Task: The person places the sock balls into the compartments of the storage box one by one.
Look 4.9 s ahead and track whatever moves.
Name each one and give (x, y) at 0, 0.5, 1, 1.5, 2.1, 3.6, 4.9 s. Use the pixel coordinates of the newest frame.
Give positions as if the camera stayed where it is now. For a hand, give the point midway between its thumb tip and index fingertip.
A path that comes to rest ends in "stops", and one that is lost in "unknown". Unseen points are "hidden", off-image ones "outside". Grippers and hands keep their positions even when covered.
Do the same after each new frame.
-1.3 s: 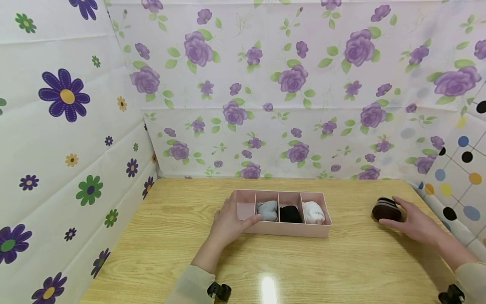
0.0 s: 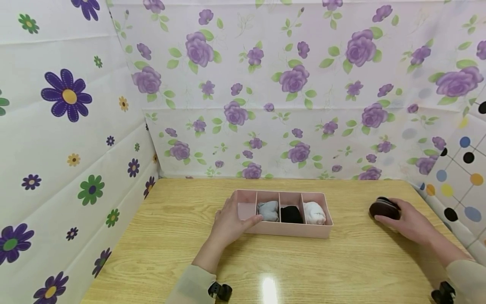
dark brown striped sock ball: (385, 209) (378, 205) (359, 196) (335, 189) (306, 188) (255, 199) (245, 208)
right hand: (375, 206) (368, 202) (348, 194) (328, 188) (299, 187) (247, 197) (280, 193)

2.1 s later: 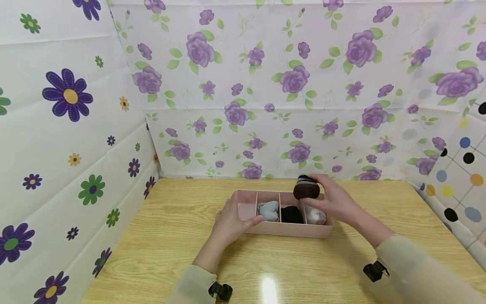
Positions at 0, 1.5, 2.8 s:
dark brown striped sock ball: (307, 188) (255, 199) (245, 208)
right hand: (300, 187) (247, 197) (280, 193)

